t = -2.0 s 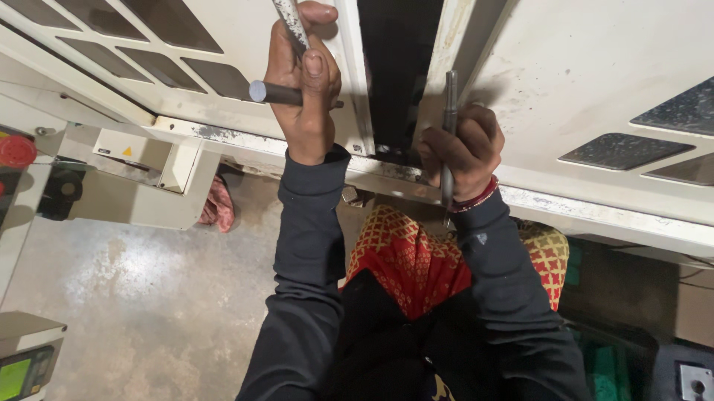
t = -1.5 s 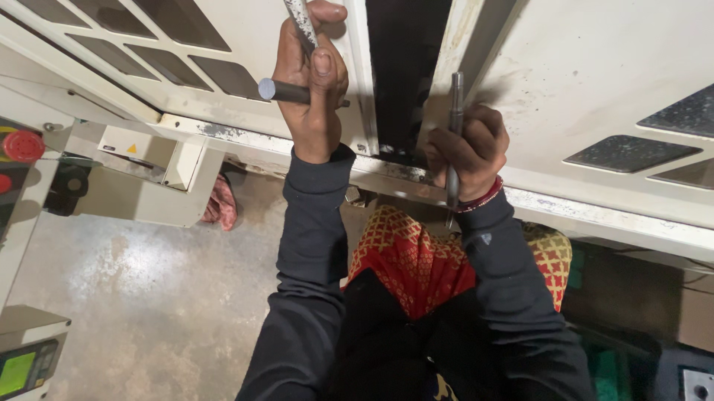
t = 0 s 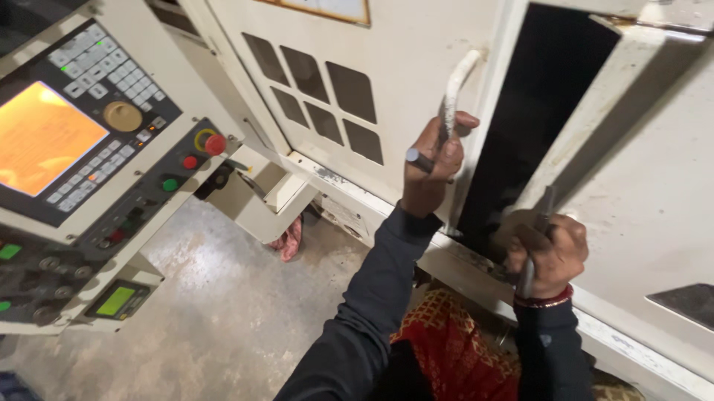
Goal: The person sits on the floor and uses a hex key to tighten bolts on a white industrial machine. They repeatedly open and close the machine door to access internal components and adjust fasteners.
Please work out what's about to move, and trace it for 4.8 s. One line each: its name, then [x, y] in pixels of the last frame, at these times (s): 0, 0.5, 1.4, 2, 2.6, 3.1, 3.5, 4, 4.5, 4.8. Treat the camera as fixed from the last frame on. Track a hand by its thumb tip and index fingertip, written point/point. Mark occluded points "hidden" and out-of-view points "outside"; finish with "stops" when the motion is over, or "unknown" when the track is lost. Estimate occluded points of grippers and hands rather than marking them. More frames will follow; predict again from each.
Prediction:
white sliding machine door with speckled windows: [658, 206] outside outside outside outside outside outside outside outside outside

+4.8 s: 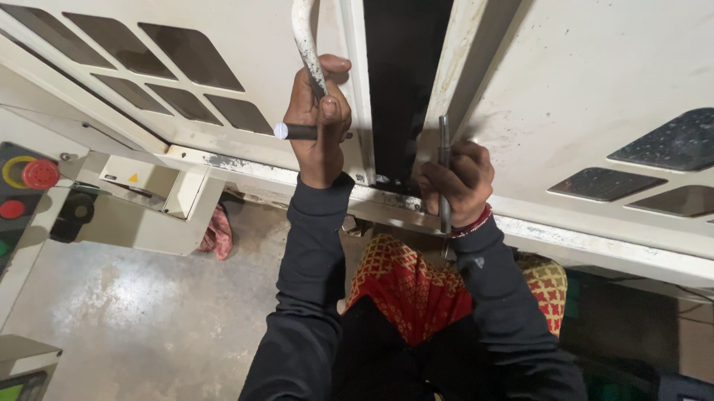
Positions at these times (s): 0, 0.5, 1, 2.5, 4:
white sliding machine door with windows and warning label: [184, 33] [187, 40] [187, 43] [188, 45] [56, 54]
white sliding machine door with speckled windows: [616, 80] [609, 87] [608, 94] [604, 91] hidden
dark steel rod: [308, 133] [308, 132] [306, 133] [309, 135] [93, 100]
left hand: [328, 97]/[340, 65] [327, 98]/[341, 69] [328, 98]/[339, 72] [331, 99]/[346, 73] [72, 73]/[45, 57]

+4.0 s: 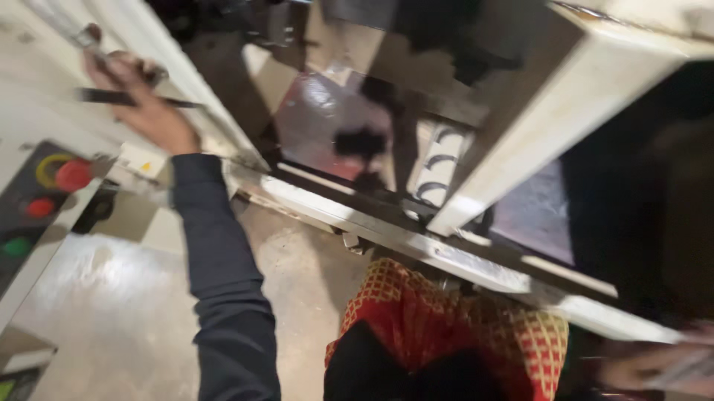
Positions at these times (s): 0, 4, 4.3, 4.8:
white sliding machine door with windows and warning label: [100, 45] [231, 127] stops
shiny machined steel rod: hidden [318, 167] [334, 203] [570, 229]
left hand: [119, 71]/[94, 51] [311, 172]/[316, 159] [345, 203]/[345, 196] [591, 232]/[590, 237]

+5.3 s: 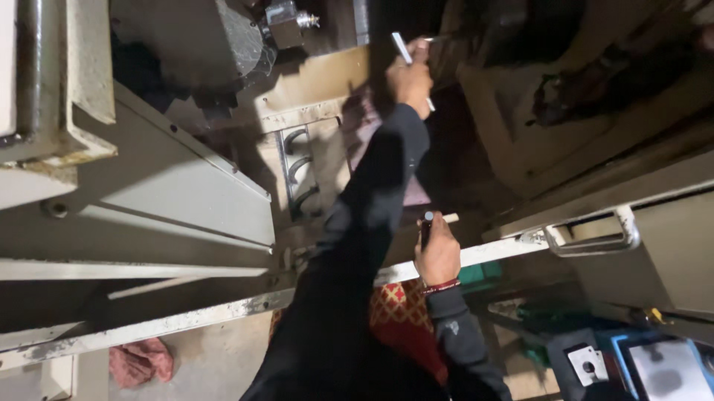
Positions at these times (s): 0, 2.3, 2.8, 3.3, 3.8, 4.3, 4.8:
white sliding machine door with speckled windows: [653, 239] [653, 239] [653, 239] [653, 239] [653, 239] [653, 239] [475, 226]
shiny machined steel rod: [412, 69] [366, 247] [373, 243] [373, 243] [372, 241] [369, 237] [371, 230]
shiny machined steel rod: hidden [370, 243] [376, 238] [376, 238] [375, 236] [372, 233] [372, 225]
left hand: [420, 36]/[420, 34] [366, 253]/[364, 238] [370, 248]/[369, 234] [369, 267]/[364, 237] [366, 262]/[363, 235] [367, 245]/[366, 231] [368, 239]/[366, 220]

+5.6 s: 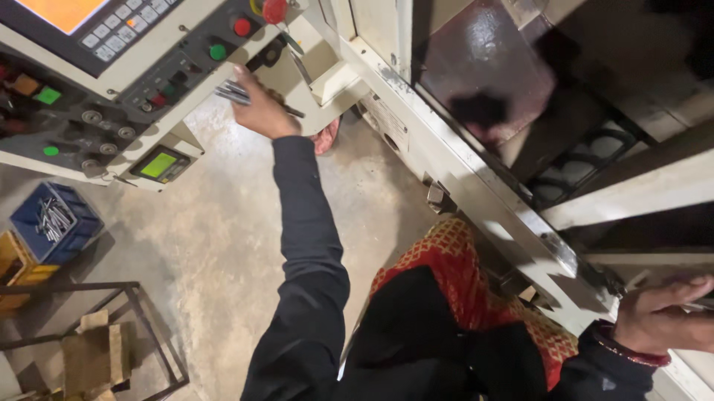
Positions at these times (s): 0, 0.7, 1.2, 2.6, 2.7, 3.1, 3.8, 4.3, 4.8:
white sliding machine door with windows and warning label: [377, 22] [376, 8] outside [488, 79] stops
white sliding machine door with speckled windows: [675, 273] [697, 289] outside outside stops
shiny machined steel rod: [254, 102] [317, 25] outside [516, 241] [530, 310] outside outside outside outside
shiny machined steel rod: [259, 97] [322, 21] outside [531, 257] [533, 344] outside outside outside outside
left hand: [239, 68]/[259, 82] [325, 0]/[331, 4] outside [539, 247]/[555, 240] [552, 311]/[558, 304] outside outside outside outside
right hand: [702, 288]/[704, 291] [685, 280]/outside [687, 280]/[706, 274] [565, 386]/[583, 375] [537, 382]/[557, 364] outside outside outside outside

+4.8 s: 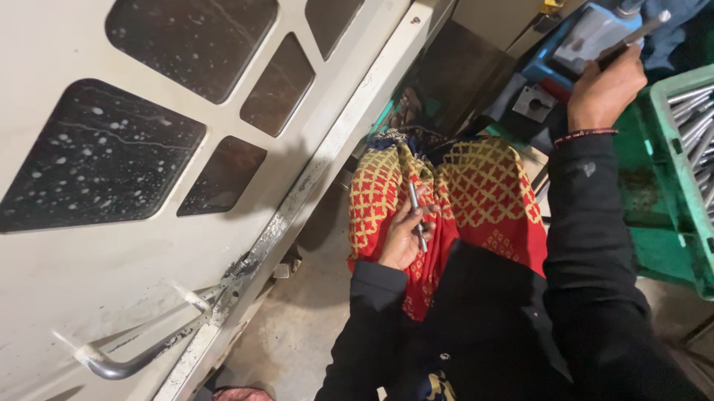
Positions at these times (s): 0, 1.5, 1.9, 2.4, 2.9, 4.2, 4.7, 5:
shiny machined steel rod: [630, 39] [639, 31] [644, 28] [644, 26] [642, 27] [634, 35] [617, 34] [634, 39]
left hand: [419, 211]/[421, 189] [415, 211]/[419, 190] [415, 210]/[419, 189] [415, 210]/[418, 190] [414, 210]/[418, 190] [406, 206]/[410, 183] stops
right hand: [593, 71]/[612, 56] [613, 43]/[642, 31] [615, 41]/[645, 27] [613, 42]/[650, 25] [612, 41]/[654, 19] [606, 63]/[611, 52] [598, 57]/[614, 51] [600, 64]/[621, 50]

